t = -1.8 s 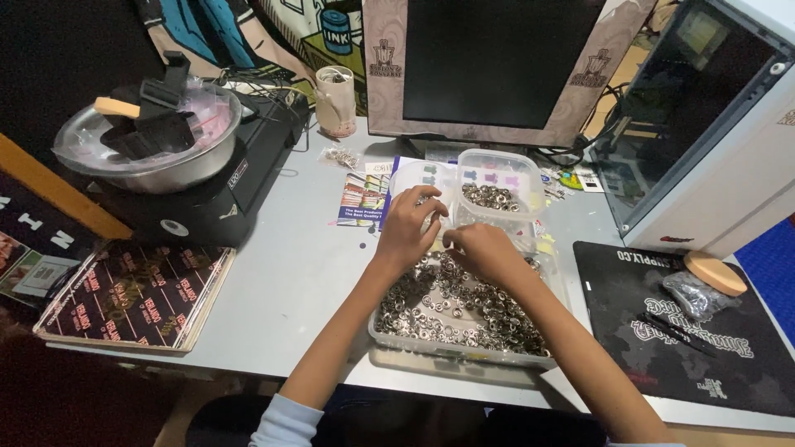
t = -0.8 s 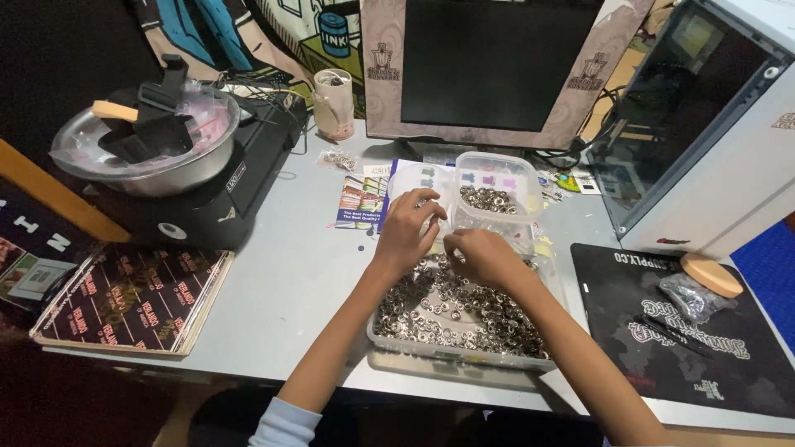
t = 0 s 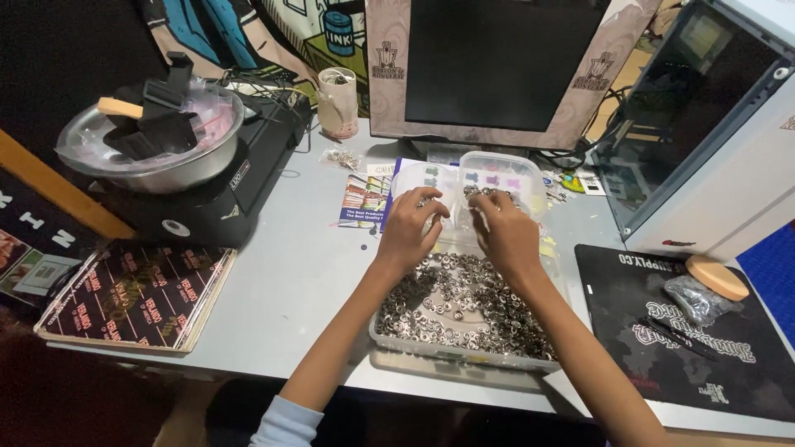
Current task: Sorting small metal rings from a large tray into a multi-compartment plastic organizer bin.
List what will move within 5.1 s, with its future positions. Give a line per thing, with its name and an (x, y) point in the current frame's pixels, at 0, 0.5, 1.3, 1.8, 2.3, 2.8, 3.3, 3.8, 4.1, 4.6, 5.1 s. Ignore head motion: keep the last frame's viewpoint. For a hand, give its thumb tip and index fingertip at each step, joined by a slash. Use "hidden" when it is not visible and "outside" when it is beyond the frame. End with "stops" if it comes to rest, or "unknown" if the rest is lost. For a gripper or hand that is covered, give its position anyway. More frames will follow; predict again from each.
left hand: (437, 217)/(444, 218) (437, 218)/(444, 218) (437, 217)/(444, 219) (437, 218)/(447, 212) (424, 212)/(436, 200) stops
right hand: (473, 215)/(469, 205) (451, 238)/(446, 228) (447, 263)/(442, 260) (487, 211)/(484, 199) (441, 248)/(436, 244) (429, 262)/(426, 266) (431, 260)/(427, 264) (431, 261)/(423, 251) (455, 232)/(451, 218) (468, 216)/(470, 206) (440, 267)/(433, 265)

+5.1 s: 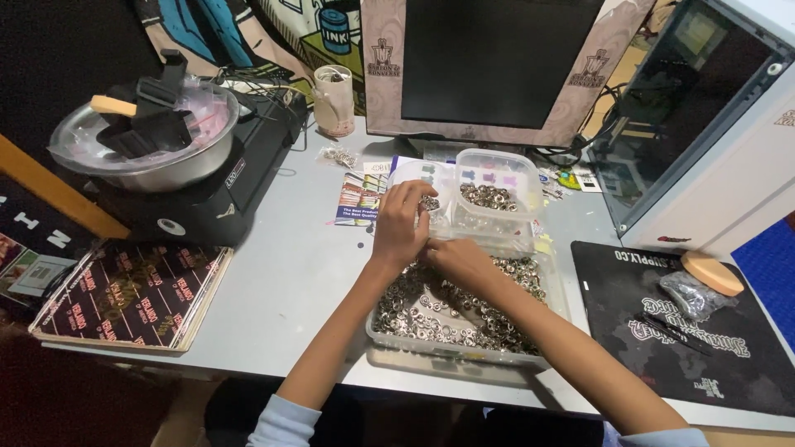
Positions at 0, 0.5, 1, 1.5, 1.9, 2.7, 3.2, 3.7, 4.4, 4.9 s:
left hand: (422, 210)/(435, 198) (434, 220)/(448, 212) (439, 226)/(448, 219) (438, 225)/(449, 216) (438, 222)/(448, 215) (440, 227)/(450, 223) (444, 232)/(453, 229) (444, 239)/(454, 224) (444, 233)/(456, 224) (441, 229)/(453, 219)
right hand: (438, 265)/(430, 264) (443, 249)/(435, 239) (455, 253)/(446, 244) (436, 271)/(434, 270) (453, 250)/(448, 242) (499, 321)/(498, 296) (442, 287)/(438, 280) (448, 248)/(442, 250) (454, 246)/(451, 251) (450, 279)/(449, 274)

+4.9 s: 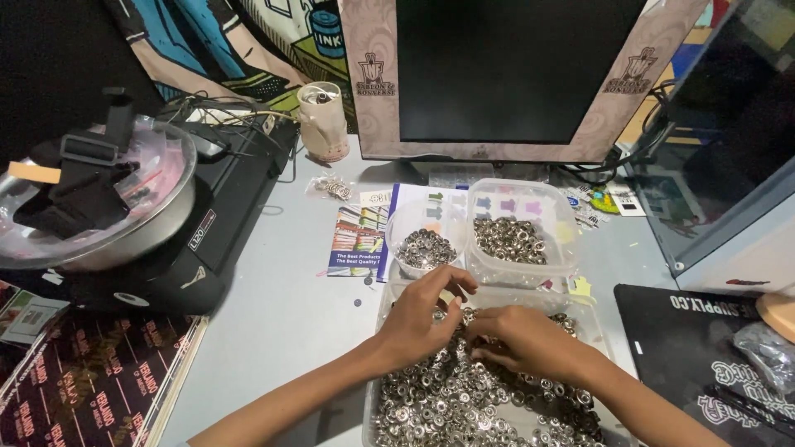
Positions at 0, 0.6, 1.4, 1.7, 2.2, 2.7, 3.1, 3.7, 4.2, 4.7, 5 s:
small silver metal ring: (456, 305) (466, 314) (462, 299) (463, 298) (475, 305) (431, 259) hidden hidden hidden hidden hidden
small silver metal ring: hidden hidden hidden hidden hidden hidden hidden (475, 309) (471, 310) (428, 259) hidden
left hand: (458, 304)/(473, 290) (462, 303)/(474, 289) (466, 300)/(473, 287) (464, 300)/(472, 286) (482, 311)/(478, 294) (432, 263)/(436, 256) (449, 281)/(452, 272) (474, 327)/(477, 295) (470, 327)/(473, 304) (428, 268)/(434, 258) (442, 271)/(442, 256)
right hand: (472, 359)/(470, 352) (469, 333)/(470, 319) (467, 350)/(464, 337) (478, 360)/(470, 356) (480, 314)/(477, 298) (476, 343)/(481, 343) (481, 362)/(475, 355) (480, 312)/(474, 309) (475, 318)/(471, 310) (470, 347)/(462, 338) outside/(419, 441)

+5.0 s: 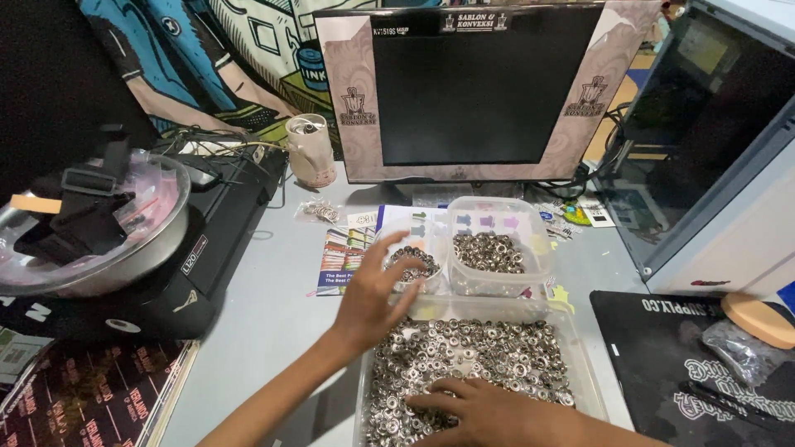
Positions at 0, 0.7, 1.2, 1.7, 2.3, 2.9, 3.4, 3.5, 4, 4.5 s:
small silver metal ring: hidden hidden hidden (462, 328) (480, 285) hidden hidden hidden hidden hidden
small silver metal ring: hidden hidden hidden hidden hidden hidden (473, 340) (468, 338) (506, 261) hidden
left hand: (423, 280)/(422, 266) (451, 337)/(455, 326) (447, 341)/(453, 327) (451, 346)/(458, 322) (451, 335)/(458, 309) (447, 338)/(459, 318) (454, 347)/(462, 319) (455, 343)/(459, 318) (443, 357)/(449, 338) (445, 427)/(457, 378)
right hand: outside/(407, 446) (501, 347)/(503, 354) (475, 343)/(455, 338) (459, 337)/(454, 329) (489, 292)/(482, 287) (505, 333)/(493, 332) (483, 346)/(465, 335) (473, 343)/(455, 326) (511, 274)/(504, 252) (525, 376)/(506, 343)

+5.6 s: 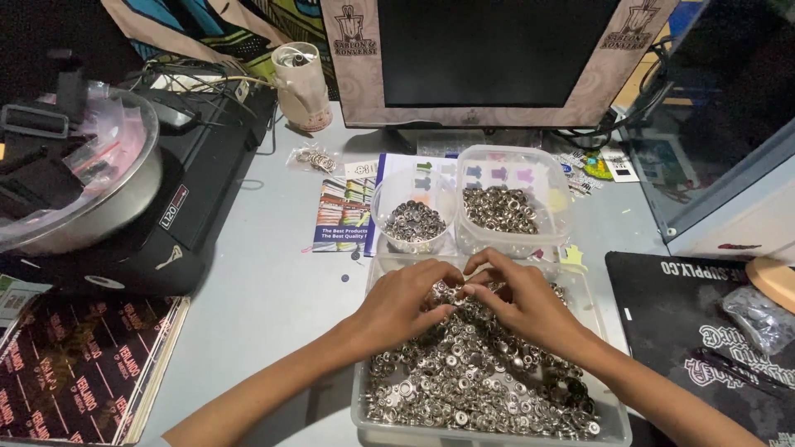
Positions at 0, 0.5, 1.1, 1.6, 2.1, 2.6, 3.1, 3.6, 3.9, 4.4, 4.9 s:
small silver metal ring: (461, 291) (459, 297) (467, 285) (476, 271) (472, 276) (468, 285) (466, 286) (469, 294) (495, 261) hidden hidden
left hand: (449, 312)/(456, 287) (458, 303)/(457, 292) (460, 293)/(457, 286) (446, 275)/(436, 275) (448, 273)/(448, 258) (458, 287)/(459, 281) (460, 291)/(456, 282) (463, 297)/(462, 282) (425, 251)/(427, 239) (444, 270)/(456, 262) (454, 305)/(461, 286)
right hand: (470, 290)/(466, 277) (471, 304)/(470, 295) (480, 285)/(468, 276) (489, 276)/(468, 262) (480, 284)/(466, 266) (473, 293)/(468, 279) (472, 295)/(474, 281) (472, 305)/(472, 301) (505, 269)/(494, 258) (503, 292)/(487, 288) (478, 294)/(466, 281)

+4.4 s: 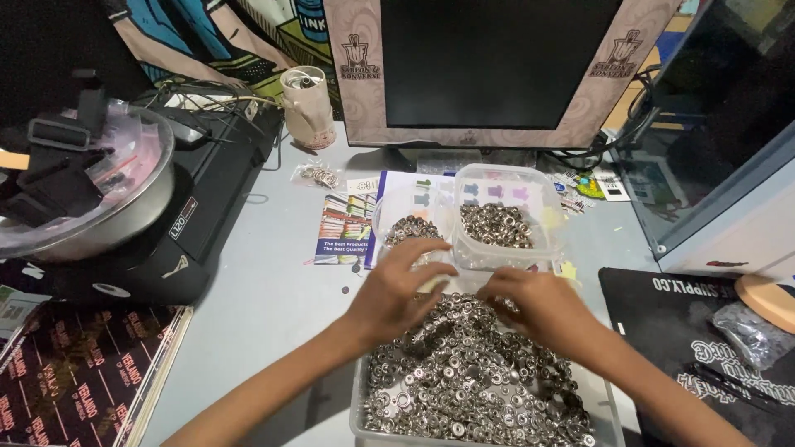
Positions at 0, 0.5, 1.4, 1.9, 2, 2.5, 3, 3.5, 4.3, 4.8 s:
small silver metal ring: hidden hidden hidden hidden hidden hidden (467, 345) (457, 324) hidden hidden
left hand: (443, 282)/(454, 273) (453, 316)/(459, 298) (430, 331)/(432, 324) (418, 314)/(426, 318) (424, 314)/(432, 318) (435, 317)/(445, 312) (441, 315)/(445, 314) (452, 324)/(459, 313) (449, 334)/(457, 318) (449, 338)/(456, 323)
right hand: (499, 304)/(484, 300) (475, 306)/(463, 293) (475, 395)/(452, 380) (500, 316)/(489, 307) (496, 316)/(479, 309) (485, 370)/(475, 372) (469, 351)/(470, 351) (465, 330)/(458, 323) (505, 305)/(491, 301) (486, 332)/(471, 317)

